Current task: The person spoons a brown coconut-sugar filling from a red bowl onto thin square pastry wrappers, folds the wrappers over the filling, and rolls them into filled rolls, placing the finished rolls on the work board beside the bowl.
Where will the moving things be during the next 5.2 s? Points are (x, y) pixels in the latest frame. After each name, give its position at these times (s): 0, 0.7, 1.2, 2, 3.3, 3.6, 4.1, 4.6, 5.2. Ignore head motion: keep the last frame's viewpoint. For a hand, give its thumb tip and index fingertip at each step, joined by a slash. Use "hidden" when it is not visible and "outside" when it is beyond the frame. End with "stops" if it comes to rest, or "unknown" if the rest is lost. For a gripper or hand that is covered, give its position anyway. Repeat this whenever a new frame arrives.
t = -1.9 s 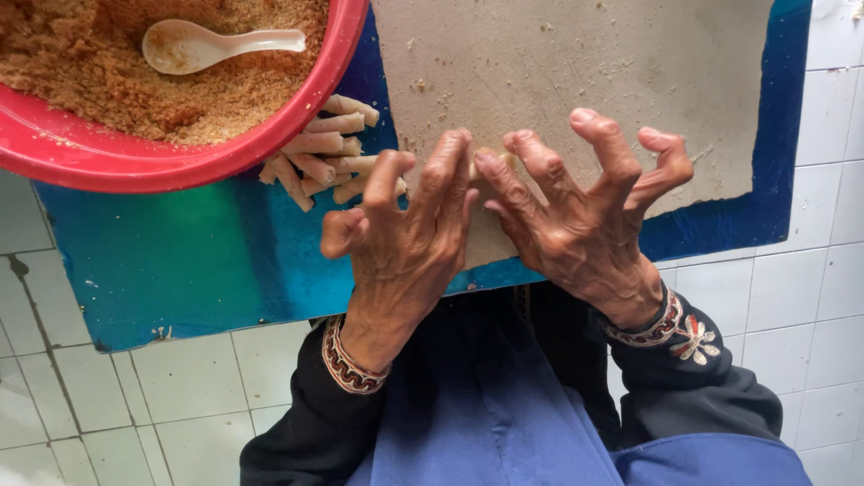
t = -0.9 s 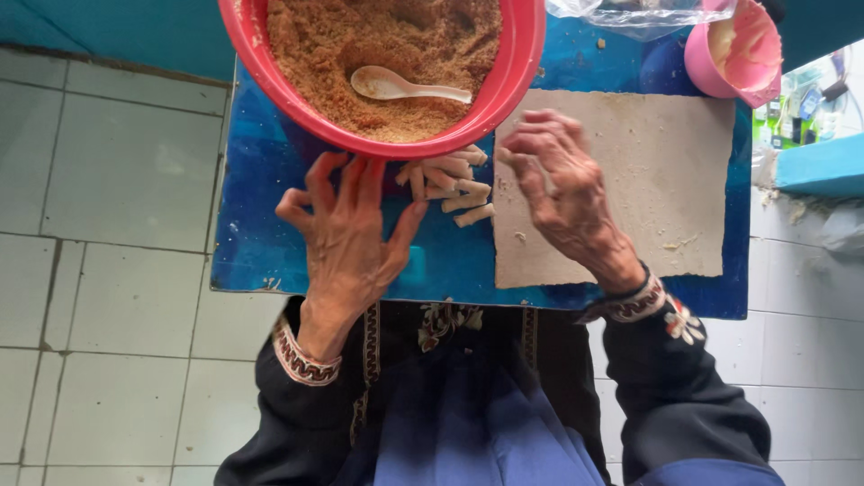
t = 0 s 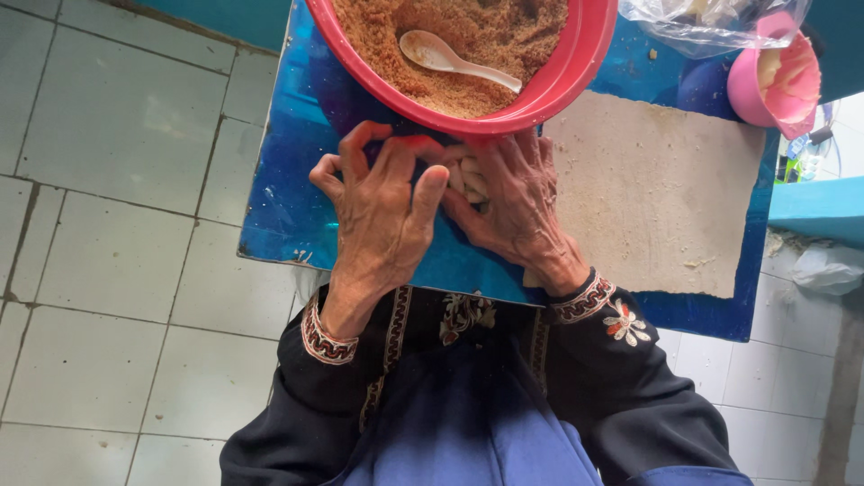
bunch of filled pastry rolls: (467, 180) (527, 168) (439, 381) hidden hidden hidden hidden hidden hidden
clear plastic bag of wrappers: (709, 20) (709, 20) hidden hidden outside outside outside outside outside
left hand: (450, 171)/(434, 150) (427, 160)/(415, 143) (348, 297)/(346, 279) (370, 279)/(372, 265) (598, 171)/(602, 117) (604, 181)/(605, 122) (606, 179)/(607, 130) (604, 175)/(606, 132) (603, 169)/(610, 131)
right hand: (443, 193)/(454, 149) (489, 157)/(505, 149) (439, 397)/(431, 386) (354, 205)/(338, 213) outside (743, 27)/(747, 8) (705, 8)/outside (707, 26)/outside (702, 34)/(715, 7)

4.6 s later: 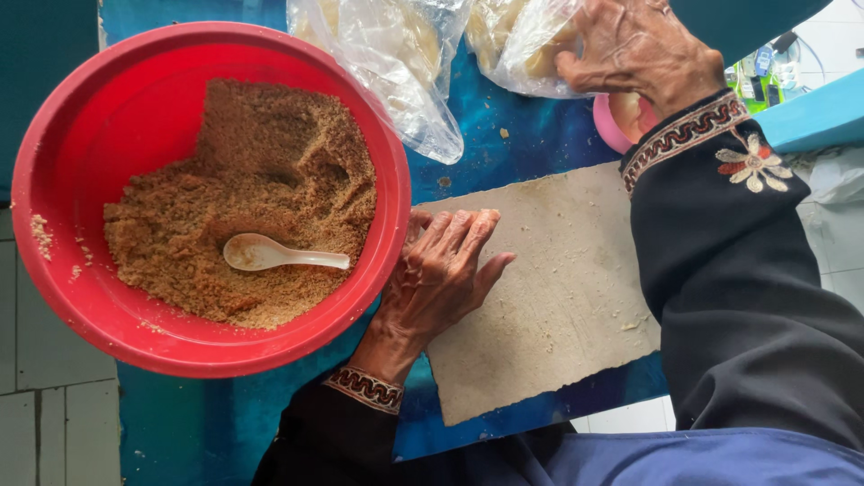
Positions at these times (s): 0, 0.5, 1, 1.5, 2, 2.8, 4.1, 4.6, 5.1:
clear plastic bag of wrappers: (527, 40) (522, 52) (525, 52) (551, 124) stops
stack of pale pastry wrappers: hidden hidden (552, 58) (645, 22) (518, 237) (505, 246) (506, 244) (505, 241) (490, 212)
small folded bunch of pastry wrappers: hidden hidden hidden hidden hidden hidden (537, 228) (587, 210) hidden
left hand: (507, 255)/(489, 215) (502, 251)/(491, 214) (501, 247)/(491, 213) (501, 246)/(488, 204) (504, 251)/(503, 188) (494, 236)/(499, 222) (511, 271)/(511, 203) (507, 264)/(505, 200) (493, 230)/(486, 176)
right hand: (565, 57)/(582, 15) (564, 66)/(565, 37) (577, 58)/(575, 39) (688, 62)/(693, 23) (533, 254)/(513, 217) (541, 214)/(535, 204) (525, 236)/(535, 210) (601, 196)/(621, 180) (612, 143)/(598, 100)

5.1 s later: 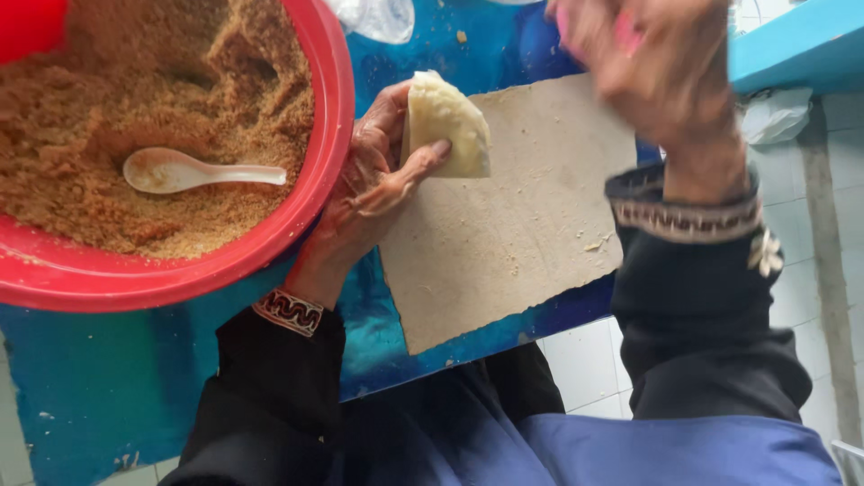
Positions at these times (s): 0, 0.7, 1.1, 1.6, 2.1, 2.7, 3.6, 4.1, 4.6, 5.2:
stack of pale pastry wrappers: (447, 130) (441, 134) (466, 130) (460, 141) (462, 148) (469, 152) (473, 157) (474, 158) (474, 157) (471, 151)
thin pastry wrapper: hidden hidden hidden hidden hidden hidden hidden hidden (474, 155) (580, 110)
left hand: (452, 149)/(442, 88) (424, 139)/(433, 83) (457, 152)/(445, 85) (422, 124)/(458, 98) (456, 174)/(463, 101) (459, 170)/(472, 102) (456, 181)/(471, 100) (461, 167)/(473, 106) (460, 164)/(475, 106) (440, 154)/(467, 105)
right hand: (576, 46)/outside (494, 189)/(471, 165) (495, 155)/(489, 128) (477, 189)/(491, 160) (476, 181)/(493, 152) (482, 161)/(493, 150) (479, 155)/(489, 146) (485, 148)/(491, 141) (495, 152)/(497, 147) (622, 79)/(603, 71)

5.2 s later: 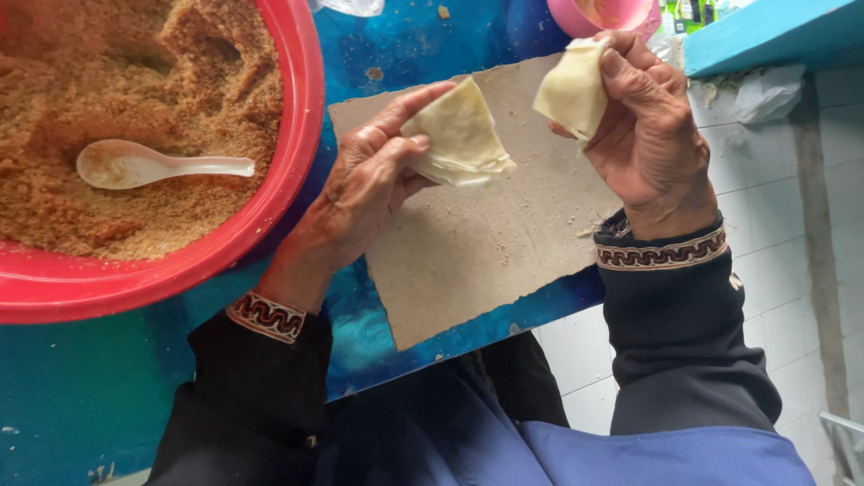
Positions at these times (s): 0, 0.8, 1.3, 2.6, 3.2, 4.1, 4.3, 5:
stack of pale pastry wrappers: (459, 136) (426, 100) (387, 76) (436, 103) (454, 106) (402, 75) (404, 74) (414, 77)
thin pastry wrapper: (572, 89) (543, 181) (459, 99) (503, 101) hidden hidden hidden hidden
thin pastry wrapper: hidden hidden hidden (424, 101) (515, 52) (478, 111) (472, 113) (481, 123)
left hand: (426, 140)/(453, 87) (386, 113)/(394, 49) (344, 99)/(351, 58) (436, 122)/(416, 33) (423, 134)/(422, 36) (372, 100)/(379, 59) (376, 99)/(370, 49) (382, 100)/(391, 79)
right hand: (617, 54)/(596, 47) (561, 199)/(554, 169) (483, 111)/(481, 108) (443, 102)/(450, 84) outside/(537, 9) (506, 92)/(497, 79) (491, 115)/(488, 106) (528, 94)/(519, 74)

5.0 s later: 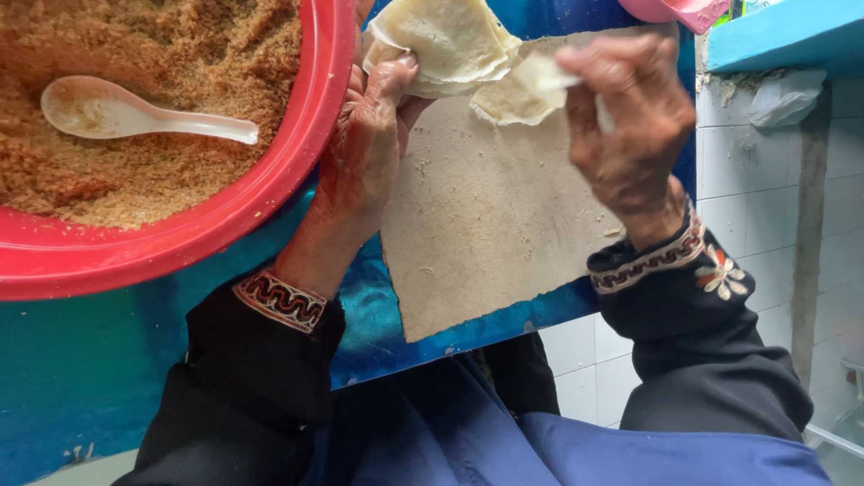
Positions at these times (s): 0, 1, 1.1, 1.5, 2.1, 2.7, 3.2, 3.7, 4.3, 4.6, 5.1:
stack of pale pastry wrappers: (443, 40) (457, 41) (454, 44) (448, 52) (450, 61) (438, 48) (441, 50) (445, 52) (445, 40) (452, 45) (458, 55)
thin pastry wrapper: (547, 77) (514, 112) (514, 112) (514, 112) (514, 112) (514, 112) hidden hidden hidden hidden hidden
thin pastry wrapper: hidden hidden hidden hidden (473, 33) (548, 29) (520, 113) stops
left hand: (405, 64)/(416, 40) (429, 65)/(418, 19) (434, 84)/outside (441, 90)/outside (453, 72)/outside (418, 56)/outside (423, 57)/outside (426, 54)/outside (449, 85)/outside (445, 95)/outside (439, 66)/outside
right hand: (566, 73)/(562, 49) (516, 124)/(533, 73) (515, 91)/(529, 60) (469, 66)/(482, 40) (490, 65)/(496, 31) (545, 60)/(559, 46) (522, 146)/(525, 134) (517, 151)/(515, 132) (457, 104)/(467, 66) (468, 108)/(487, 73) (480, 62)/(489, 47)

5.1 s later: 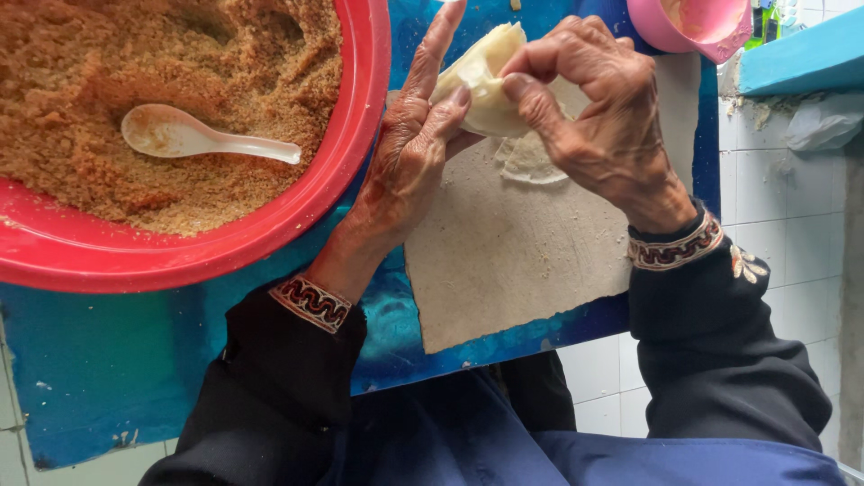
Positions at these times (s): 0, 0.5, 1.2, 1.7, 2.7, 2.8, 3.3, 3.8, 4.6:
thin pastry wrapper: (497, 78) (614, 51) (540, 151) (540, 161) (540, 165) (540, 165) (540, 165) hidden hidden
thin pastry wrapper: hidden hidden hidden hidden hidden hidden (588, 65) (543, 168) (539, 182)
left hand: (464, 94)/(448, 10) (449, 98)/(440, 3) (432, 90)/(416, 13) (438, 96)/(426, 14) (477, 129)/(444, 3) (476, 121)/(445, 12) (474, 108)/(449, 9) (465, 94)/(434, 7) (474, 126)/(447, 11)
right hand: (502, 90)/(511, 77) (720, 25)/(610, 45) (553, 171)/(552, 162) (552, 188)/(548, 167) (498, 139)/(510, 104) (500, 134)/(512, 105) (646, 43)/(620, 67) (557, 186)/(567, 175) (524, 141)/(526, 111)

